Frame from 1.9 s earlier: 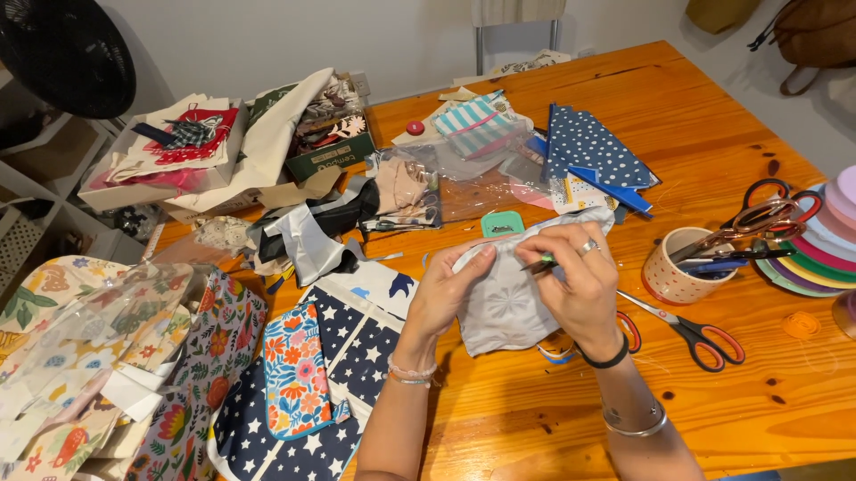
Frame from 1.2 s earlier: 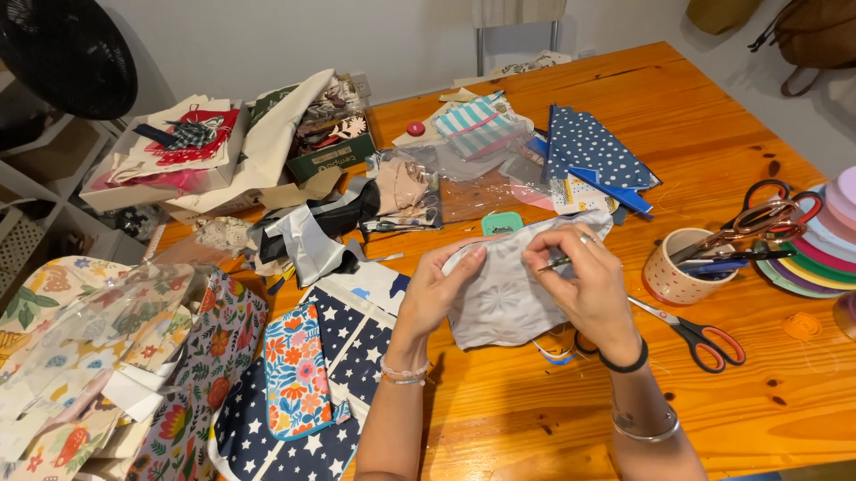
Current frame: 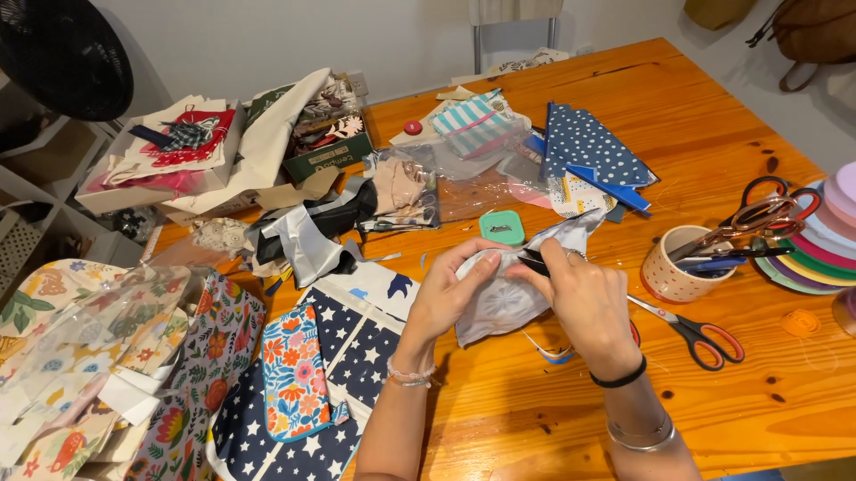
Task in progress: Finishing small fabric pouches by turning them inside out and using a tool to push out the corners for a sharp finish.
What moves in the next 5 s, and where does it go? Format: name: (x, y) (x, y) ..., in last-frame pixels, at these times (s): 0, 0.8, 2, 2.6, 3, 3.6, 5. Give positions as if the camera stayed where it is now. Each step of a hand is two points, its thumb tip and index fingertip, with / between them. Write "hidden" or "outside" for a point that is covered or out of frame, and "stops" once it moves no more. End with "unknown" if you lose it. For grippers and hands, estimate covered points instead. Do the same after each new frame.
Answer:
light blue and white fabric pouch: (515, 281) (516, 283) (518, 285) (514, 277) (517, 290) stops
green and black thread snips: (535, 263) (539, 261) (550, 254) (536, 261) (545, 254) (566, 249) (545, 256)
left hand: (499, 249)/(517, 245) (498, 247)/(514, 247) (515, 262)/(514, 250) (508, 264)/(503, 257) (506, 269)/(503, 261) (495, 266)/(491, 257) (494, 251)/(505, 231)
right hand: (512, 273)/(550, 267) (512, 270)/(549, 265) (520, 258)/(523, 248) (530, 266)/(520, 245) (527, 260)/(526, 243) (536, 261)/(543, 242) (539, 257)/(523, 229)

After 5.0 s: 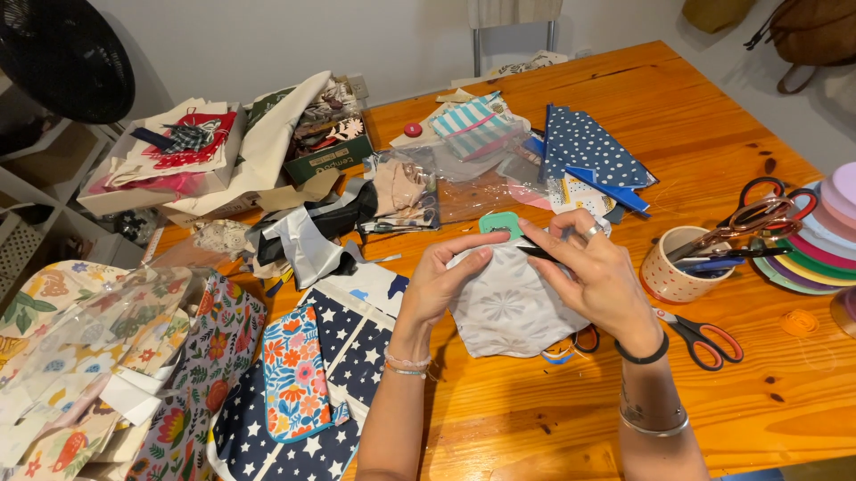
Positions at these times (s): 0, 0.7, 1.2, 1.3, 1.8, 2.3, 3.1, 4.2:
light blue and white fabric pouch: (516, 294) (516, 286) (530, 226) (502, 225) (525, 306) (523, 291) (525, 283) (522, 279)
green and black thread snips: (543, 255) (529, 260) (557, 252) (562, 251) (574, 250) (532, 259) (536, 256) (531, 250)
left hand: (492, 251)/(503, 232) (497, 249)/(503, 222) (500, 259)/(496, 216) (528, 284)/(519, 224) (508, 271)/(503, 260) (503, 262)/(506, 257) (504, 263)/(514, 257) (498, 257)/(508, 251)
right hand: (536, 256)/(521, 229) (518, 251)/(524, 250) (509, 263)/(515, 225) (516, 265)/(525, 223) (536, 264)/(533, 239) (534, 266)/(526, 261) (534, 256)/(524, 256) (531, 252)/(522, 251)

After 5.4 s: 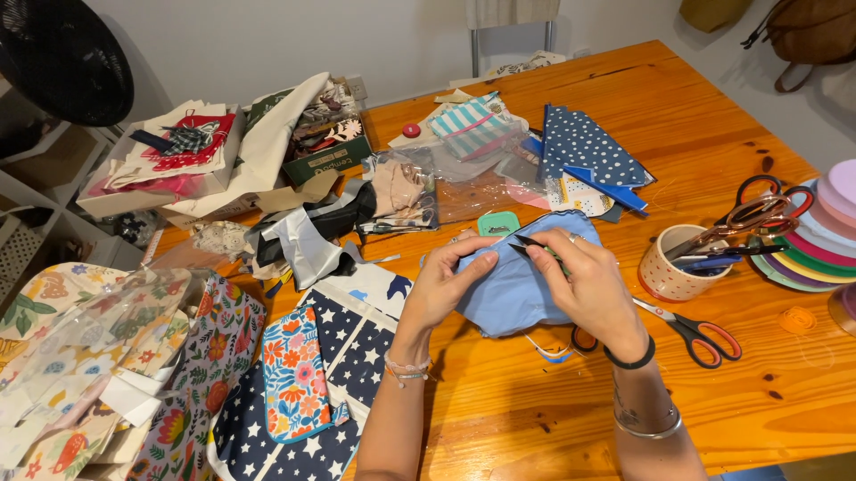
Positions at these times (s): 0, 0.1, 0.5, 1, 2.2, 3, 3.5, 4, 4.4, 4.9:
green and black thread snips: (534, 247) (535, 247) (536, 247) (541, 241) (562, 245) (543, 253) (547, 251) (554, 247) (545, 248) (537, 256)
left hand: (498, 257)/(508, 241) (498, 257)/(508, 240) (498, 257)/(508, 240) (492, 253)/(501, 237) (478, 260)/(478, 253) (504, 258)/(503, 252) (502, 264)/(503, 254) (499, 258)/(496, 243) (503, 253)/(500, 227) (504, 259)/(496, 229)
right hand: (533, 246)/(525, 248) (533, 247)/(524, 249) (535, 245)/(527, 248) (540, 241)/(532, 244) (534, 246)/(543, 244) (520, 259)/(520, 257) (520, 260)/(523, 257) (528, 252)/(529, 247) (523, 252)/(528, 223) (518, 258)/(522, 246)

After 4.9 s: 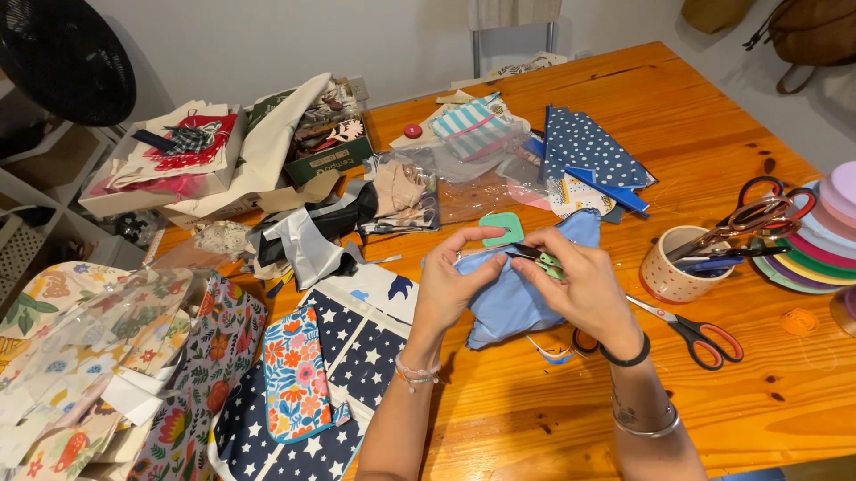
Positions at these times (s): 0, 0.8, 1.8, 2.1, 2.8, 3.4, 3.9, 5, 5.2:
light blue and white fabric pouch: (523, 283) (525, 284) (517, 274) (525, 276) (525, 276) (520, 274) (525, 277) (494, 251) (506, 299)
green and black thread snips: (539, 258) (540, 256) (542, 254) (541, 251) (544, 252) (545, 255) (544, 251) (560, 240) (567, 241)
left hand: (506, 262)/(497, 231) (505, 260)/(497, 230) (502, 255)/(502, 231) (499, 252)/(495, 228) (500, 253)/(496, 229) (502, 256)/(502, 232) (501, 253)/(499, 228) (499, 251)/(490, 207) (491, 245)/(489, 220)
right hand: (519, 260)/(524, 249) (519, 259)/(525, 249) (522, 256)/(528, 248) (520, 251)/(524, 244) (522, 252)/(528, 246) (525, 256)/(525, 246) (523, 254)/(526, 245) (529, 252)/(533, 231) (528, 255)/(533, 239)

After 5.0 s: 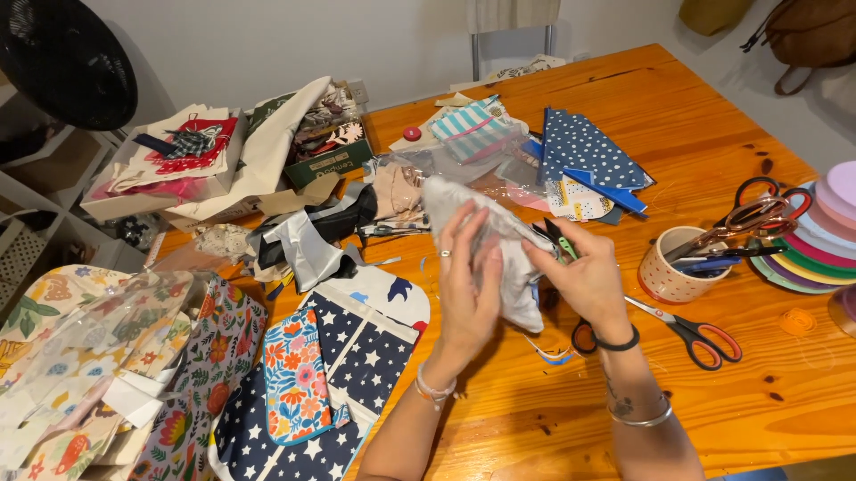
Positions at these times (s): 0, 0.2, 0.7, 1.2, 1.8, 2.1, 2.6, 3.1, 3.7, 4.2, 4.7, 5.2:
light blue and white fabric pouch: (492, 251) (504, 299) (514, 303) (509, 302) (507, 299) (500, 293) (503, 288) (507, 290) (505, 290) stops
green and black thread snips: (558, 240) (565, 241) (537, 263) (537, 256) (530, 254) (520, 251) (530, 255) stops
left hand: (496, 251)/(487, 208) (489, 245)/(487, 221) (491, 247)/(488, 239) (499, 255)/(498, 245) (497, 252)/(495, 242) (491, 249)/(488, 239) (491, 248)/(490, 238) (493, 248)/(494, 237) (492, 248)/(493, 238) (496, 252)/(492, 242) stops
right hand: (527, 252)/(531, 232) (526, 256)/(531, 239) (522, 265)/(514, 257) (522, 258)/(513, 255) (519, 250)/(509, 254) (513, 250)/(505, 254) (515, 248)/(509, 261) (513, 254)/(502, 256) (510, 253)/(499, 255) stops

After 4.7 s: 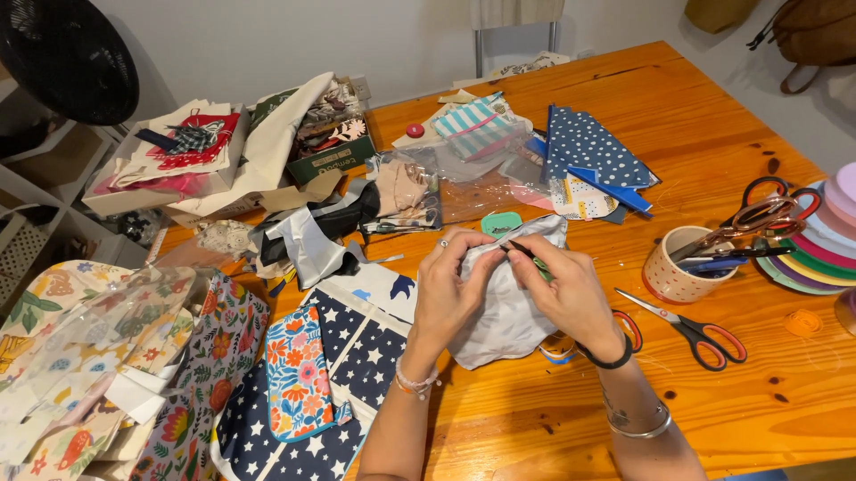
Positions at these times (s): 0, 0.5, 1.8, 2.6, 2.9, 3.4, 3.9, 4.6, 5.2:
light blue and white fabric pouch: (506, 294) (506, 293) (516, 256) (529, 291) (528, 286) (529, 281) (528, 278) (537, 283) (537, 281)
green and black thread snips: (534, 259) (533, 261) (568, 246) (546, 254) (546, 254) (550, 255) (551, 254) (549, 250) (542, 247)
left hand: (501, 252)/(493, 243) (501, 251)/(494, 243) (506, 249)/(503, 225) (492, 244)/(474, 244) (495, 249)/(475, 249) (489, 248)/(472, 250) (491, 249)/(472, 251) (491, 242)/(477, 245) (487, 238)/(476, 243)
right hand: (514, 253)/(503, 258) (512, 254)/(502, 256) (530, 245)/(528, 230) (532, 254)/(523, 257) (535, 253)/(525, 259) (537, 250)/(525, 256) (535, 251)/(524, 256) (537, 244)/(524, 250) (535, 242)/(525, 246)

